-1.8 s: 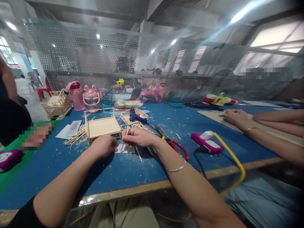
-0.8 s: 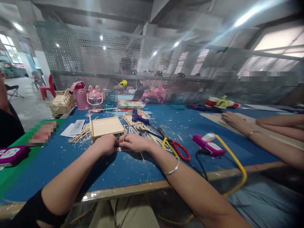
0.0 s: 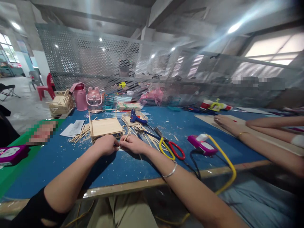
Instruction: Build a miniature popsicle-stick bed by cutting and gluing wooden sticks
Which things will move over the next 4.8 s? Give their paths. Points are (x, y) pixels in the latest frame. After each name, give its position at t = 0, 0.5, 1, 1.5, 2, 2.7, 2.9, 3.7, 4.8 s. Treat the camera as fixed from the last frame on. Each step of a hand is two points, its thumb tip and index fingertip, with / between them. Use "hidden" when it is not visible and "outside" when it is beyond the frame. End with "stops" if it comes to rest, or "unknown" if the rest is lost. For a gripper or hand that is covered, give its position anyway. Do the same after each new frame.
thin wooden stick: (126, 137) (125, 136) (126, 136) (124, 135) (123, 136) (125, 136) (131, 135) (131, 133) (124, 139)
right hand: (119, 143)/(121, 148) (120, 144)/(123, 149) (121, 143)/(122, 147) (120, 145)/(121, 149) (121, 144)/(122, 150) (122, 145)/(126, 151) (124, 138)/(128, 142) (124, 137)/(127, 142) (121, 144)/(122, 148)

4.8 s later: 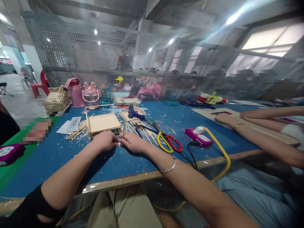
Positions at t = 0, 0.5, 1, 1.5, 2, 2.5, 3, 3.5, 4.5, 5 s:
small white sandpaper piece: (119, 144) (119, 144) (121, 144) (121, 144) (121, 144) (119, 144) (127, 144) (129, 143) hidden hidden
thin wooden stick: (122, 134) (124, 134) (125, 134) (123, 134) (126, 134) (122, 133) (130, 129) (131, 128) (121, 133) (122, 133)
left hand: (118, 145)/(118, 143) (118, 145)/(118, 144) (118, 145)/(118, 143) (118, 144)/(117, 144) (118, 145)/(119, 143) (119, 145)/(117, 143) (129, 140)/(125, 144) (126, 140)/(126, 146) (117, 143)/(115, 145) (118, 142)/(116, 144)
right hand: (119, 140)/(120, 144) (119, 140)/(120, 144) (120, 140)/(123, 146) (120, 141)/(122, 146) (120, 140)/(124, 146) (119, 141)/(123, 146) (126, 128)/(127, 135) (127, 128)/(128, 135) (117, 140)/(118, 143) (118, 139)/(119, 143)

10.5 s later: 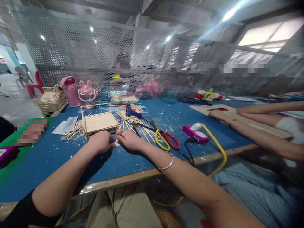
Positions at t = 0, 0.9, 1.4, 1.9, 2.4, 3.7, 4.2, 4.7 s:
small white sandpaper piece: (117, 142) (117, 144) (117, 143) (121, 143) (126, 143) (121, 141) stops
thin wooden stick: (120, 131) (121, 133) (121, 132) (127, 128) (129, 126) (133, 126) (137, 152) (130, 146)
left hand: (115, 146)/(114, 144) (115, 146)/(115, 143) (115, 145)/(115, 143) (129, 143)/(125, 148) (126, 140)/(124, 146) (118, 146)/(116, 145) (118, 147)/(121, 145) (118, 147)/(121, 142)
right hand: (116, 137)/(119, 143) (116, 139)/(117, 143) (117, 136)/(120, 139) (123, 129)/(125, 133) (124, 127)/(126, 130) (126, 129)/(127, 132) (129, 148)/(130, 151) (132, 150)/(131, 153)

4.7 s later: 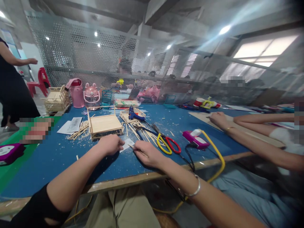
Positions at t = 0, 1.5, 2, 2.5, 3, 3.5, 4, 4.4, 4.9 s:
miniature wooden stick bed: (105, 124) (106, 124) (108, 132) (110, 141) stops
thin wooden stick: (133, 148) (137, 123) (132, 127) (126, 121) (122, 108) (111, 119) (111, 120) (113, 121) (115, 121)
left hand: (122, 148)/(124, 144) (97, 100)/(94, 97) (97, 115)/(95, 121) (86, 117)/(88, 123) (106, 116)/(107, 118) (107, 120)/(107, 119) stops
right hand: (135, 152)/(135, 155) (131, 122)/(129, 124) (128, 130)/(126, 130) (130, 121)/(127, 122) (125, 111)/(125, 113) (118, 120)/(116, 123) (117, 121)/(115, 124) (121, 113)/(117, 113) (126, 124)/(123, 123)

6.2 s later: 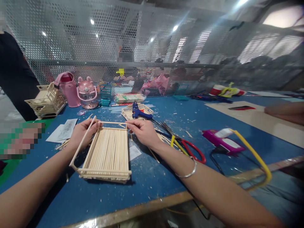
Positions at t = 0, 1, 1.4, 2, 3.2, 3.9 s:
right hand: (127, 125)/(123, 124) (128, 129)/(123, 122) (127, 124)/(125, 129) (127, 124)/(123, 127) (131, 122)/(127, 122) (114, 125)/(117, 128)

